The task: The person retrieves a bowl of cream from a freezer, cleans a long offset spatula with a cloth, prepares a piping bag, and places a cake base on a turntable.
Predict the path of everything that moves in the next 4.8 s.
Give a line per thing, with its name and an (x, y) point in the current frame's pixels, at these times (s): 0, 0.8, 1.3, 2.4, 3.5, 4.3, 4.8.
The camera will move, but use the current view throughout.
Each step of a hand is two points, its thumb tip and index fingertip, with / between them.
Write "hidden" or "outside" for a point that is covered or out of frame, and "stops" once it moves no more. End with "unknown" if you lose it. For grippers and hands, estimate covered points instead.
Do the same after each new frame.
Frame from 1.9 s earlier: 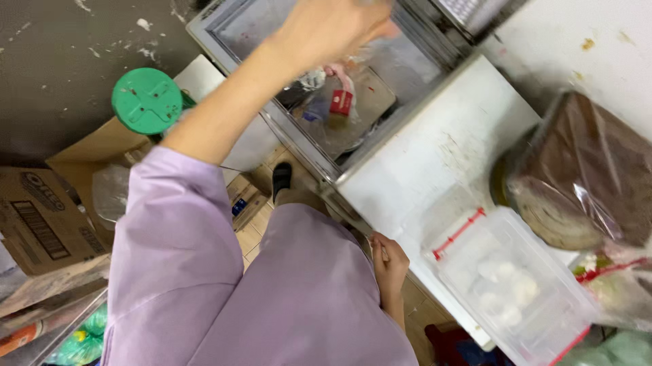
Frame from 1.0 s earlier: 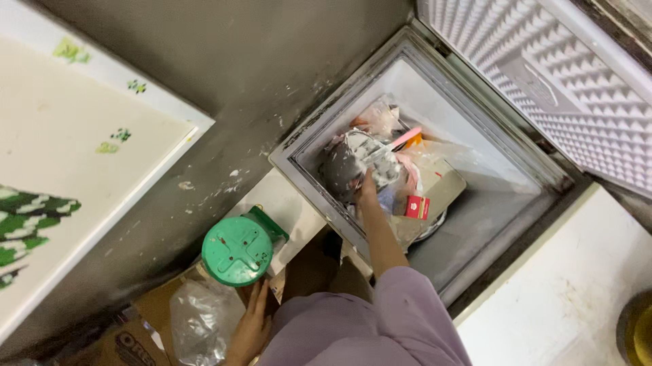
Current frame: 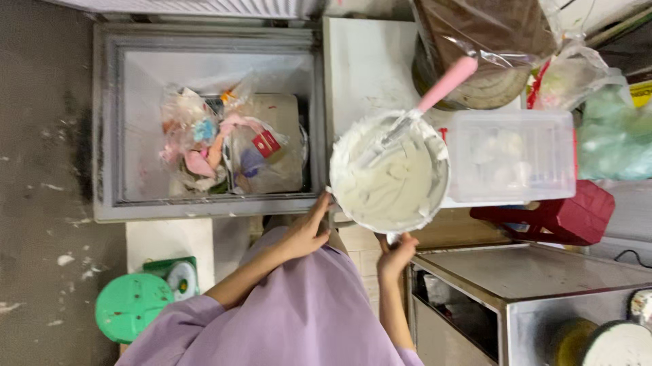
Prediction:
metal mixing bowl of cream: (389, 173) (409, 157) (406, 139) stops
long spatula with pink handle: (416, 112) (434, 147) (471, 189) (431, 155) (445, 220) (434, 307) (458, 175)
left hand: (329, 232)/(328, 190) (375, 198)/(353, 185) (375, 183)/(354, 172) (371, 179)/(352, 167) (385, 205)/(379, 195) (382, 208)/(380, 204) (380, 206)/(375, 203)
right hand: (422, 241)/(397, 226) (471, 118)/(476, 111) (471, 192)/(473, 171) (425, 196)/(448, 178) (419, 259)/(435, 239) (409, 347)/(418, 337) (428, 203)/(411, 213)

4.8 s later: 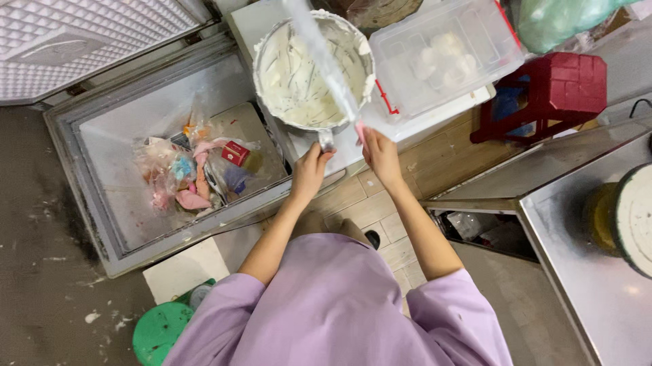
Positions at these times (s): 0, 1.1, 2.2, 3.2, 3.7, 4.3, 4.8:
metal mixing bowl of cream: (314, 73) (327, 108) stops
long spatula with pink handle: (329, 69) outside outside outside outside outside outside
left hand: (330, 152)/(325, 152) (414, 189)/(409, 179) outside outside outside outside outside
right hand: (367, 128)/(359, 145) (616, 318)/(615, 328) outside outside outside outside outside

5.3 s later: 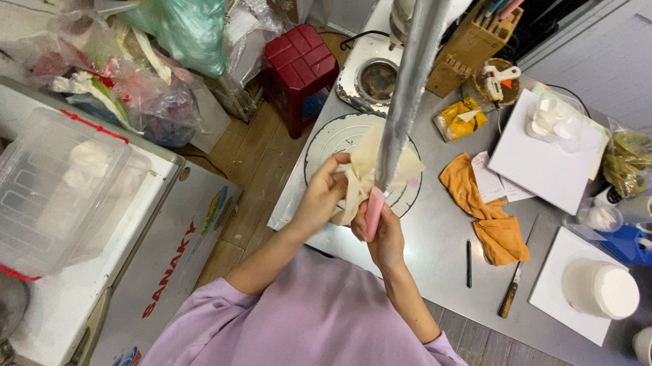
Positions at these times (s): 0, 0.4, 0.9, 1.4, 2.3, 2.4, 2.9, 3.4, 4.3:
long spatula with pink handle: (403, 112) (360, 109) (344, 109) (329, 110) (324, 114) (323, 125) (342, 165) (369, 129) (327, 139)
beige paper tissue: (365, 173) (367, 171) (363, 166) (353, 134) (312, 138) (304, 121) (234, 35) (352, 185) (331, 158)
left hand: (351, 176)/(357, 158) (359, 193)/(343, 145) (352, 182)/(337, 140) (328, 151)/(323, 143) (329, 162)/(328, 146) (321, 144)/(319, 129) (247, 48)/(251, 44) (349, 194)/(358, 184) (329, 158)/(322, 161)
right hand: (385, 199)/(364, 217) (353, 205)/(361, 201) (352, 205)/(359, 201) (345, 214)/(349, 210) (338, 222)/(344, 221) (340, 230)/(345, 227) (383, 244)/(360, 245) (362, 206)/(370, 202) (349, 234)/(350, 230)

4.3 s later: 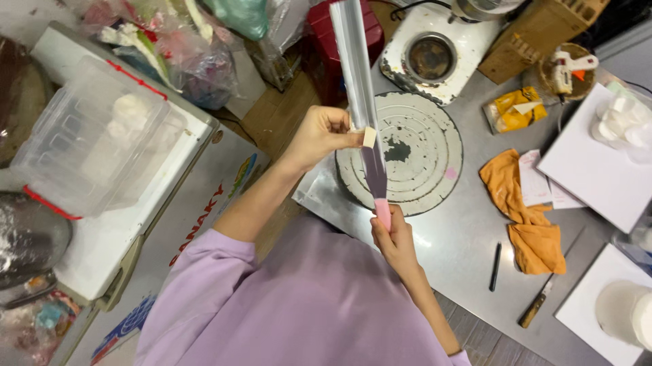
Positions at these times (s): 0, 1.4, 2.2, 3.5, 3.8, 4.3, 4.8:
long spatula with pink handle: (364, 117) (384, 102) (385, 109) (444, 93) (371, 98) (344, 128) (487, 191)
beige paper tissue: (368, 137) (382, 170) (385, 165) (345, 143) (360, 157) (320, 110) (295, 89)
left hand: (364, 137)/(356, 140) (380, 179)/(382, 173) (386, 167)/(383, 163) (338, 154)/(349, 143) (363, 163)/(366, 153) (325, 112)/(303, 87) (285, 99)/(278, 81)
right hand: (373, 219)/(376, 215) (377, 199)/(386, 194) (377, 203)/(388, 200) (398, 199)/(404, 193) (366, 187)/(375, 182) (364, 216)/(374, 205) (447, 253)/(459, 254)

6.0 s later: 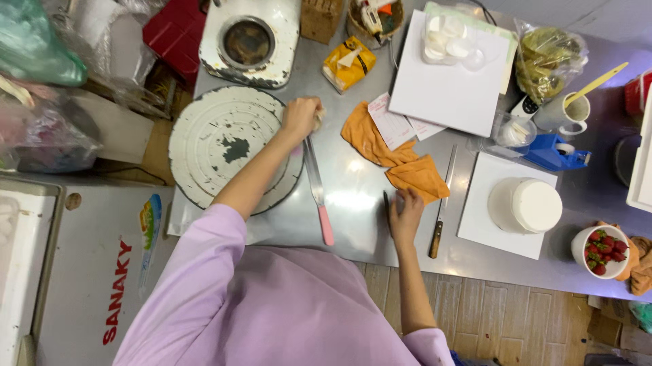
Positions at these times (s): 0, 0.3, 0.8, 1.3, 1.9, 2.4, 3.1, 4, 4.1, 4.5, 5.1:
beige paper tissue: (317, 119) (336, 111) stops
long orange cloth: (369, 139) (370, 139) (391, 139) (379, 185) (343, 221) (353, 200) (357, 190) (376, 192) (379, 173) (345, 210) (351, 210)
white paper slip with red print: (390, 121) (390, 121) (390, 121) (390, 121) (390, 121) (390, 121) (390, 121) (390, 121) (390, 121) (371, 96) (349, 168)
left hand: (317, 114)/(318, 109) (354, 128)/(343, 121) (387, 141)/(387, 132) (303, 194)/(311, 178) (301, 226)/(314, 200) (260, 189)/(261, 177) (293, 166)/(317, 166) (372, 205)/(367, 171) (344, 192)/(345, 163) (333, 190)/(351, 193) (346, 176)/(333, 158)
right hand: (393, 202)/(399, 193) (403, 162)/(400, 149) (397, 148)/(389, 113) (455, 175)/(456, 162) (393, 227)/(383, 203) (448, 197)/(446, 185) (425, 181)/(394, 174) (374, 177)/(376, 167) (390, 173)/(382, 164) (371, 126)/(372, 112) (385, 162)/(382, 154)

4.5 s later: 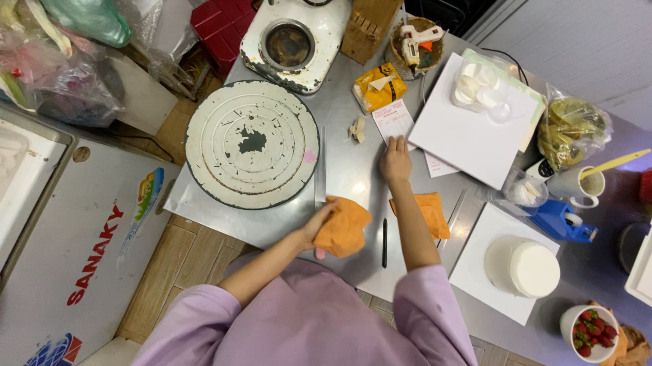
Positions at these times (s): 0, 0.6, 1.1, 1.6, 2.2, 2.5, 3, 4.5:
white paper slip with red print: (393, 123) (356, 187) (336, 207) (326, 211) (328, 211) (298, 201) outside outside
white paper slip with red print: (438, 167) (438, 167) (428, 167) (447, 166) (464, 139) (464, 139) (464, 139) hidden
left hand: (335, 204)/(352, 212) (352, 194)/(343, 174) (330, 213)/(326, 199) (320, 216)/(318, 208) (322, 218)/(308, 189) (297, 226)/(285, 197) outside outside
right hand: (386, 152)/(391, 139) (392, 190)/(391, 182) (419, 189)/(423, 182) (454, 174)/(452, 170) (372, 198)/(370, 178) (316, 216)/(314, 188) (183, 354)/(159, 339) outside

